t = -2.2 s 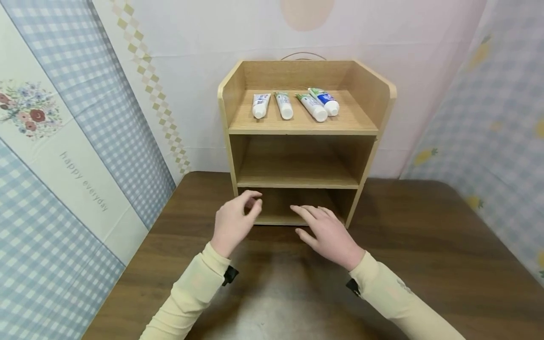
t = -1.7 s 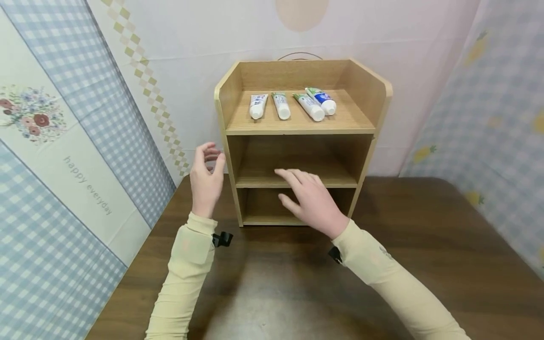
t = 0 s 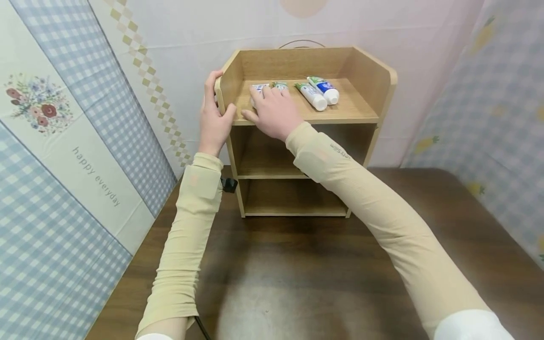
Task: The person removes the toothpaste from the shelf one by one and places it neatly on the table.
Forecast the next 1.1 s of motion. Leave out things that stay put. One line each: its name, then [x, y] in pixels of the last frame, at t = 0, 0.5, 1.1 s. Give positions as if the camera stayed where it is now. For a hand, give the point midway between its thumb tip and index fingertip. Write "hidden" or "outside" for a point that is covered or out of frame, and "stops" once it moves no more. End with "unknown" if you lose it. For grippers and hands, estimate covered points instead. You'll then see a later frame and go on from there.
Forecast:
white toothpaste tube with blue lettering: [258, 92] [256, 98] [257, 106]

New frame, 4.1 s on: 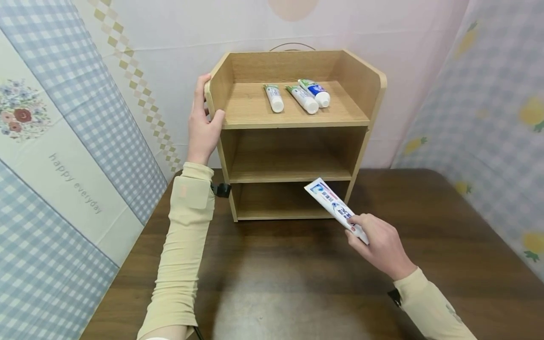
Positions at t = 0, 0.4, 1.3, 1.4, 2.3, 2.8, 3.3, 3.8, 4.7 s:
white toothpaste tube with blue lettering: [337, 209] [347, 229] [374, 223] [374, 225] [371, 227] [370, 226] [364, 213] [361, 208] [361, 209]
right hand: [351, 226] [360, 243] [380, 227] [379, 228] [375, 244] [373, 237] [363, 219] [360, 214] [356, 207]

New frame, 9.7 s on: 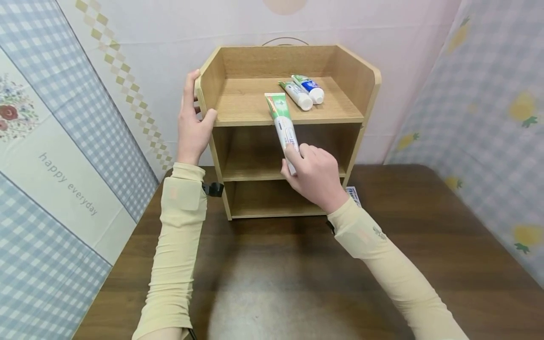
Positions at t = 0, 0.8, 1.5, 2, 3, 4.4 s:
green and white toothpaste tube: [284, 129] [293, 150] [301, 173] [301, 180] [333, 196] [380, 218]
right hand: [290, 155] [310, 168] [321, 186] [320, 191] [356, 207] [398, 229]

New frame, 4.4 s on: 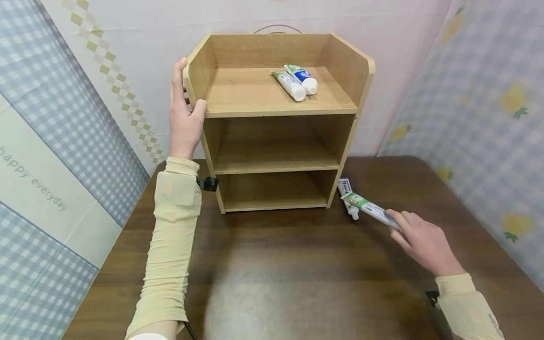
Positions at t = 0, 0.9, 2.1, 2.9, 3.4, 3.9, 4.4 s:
green and white toothpaste tube: [373, 211] [381, 228] [374, 204] [371, 201] [372, 202] stops
right hand: [390, 222] [386, 240] [377, 212] [373, 208] [371, 200] [347, 158] [320, 115]

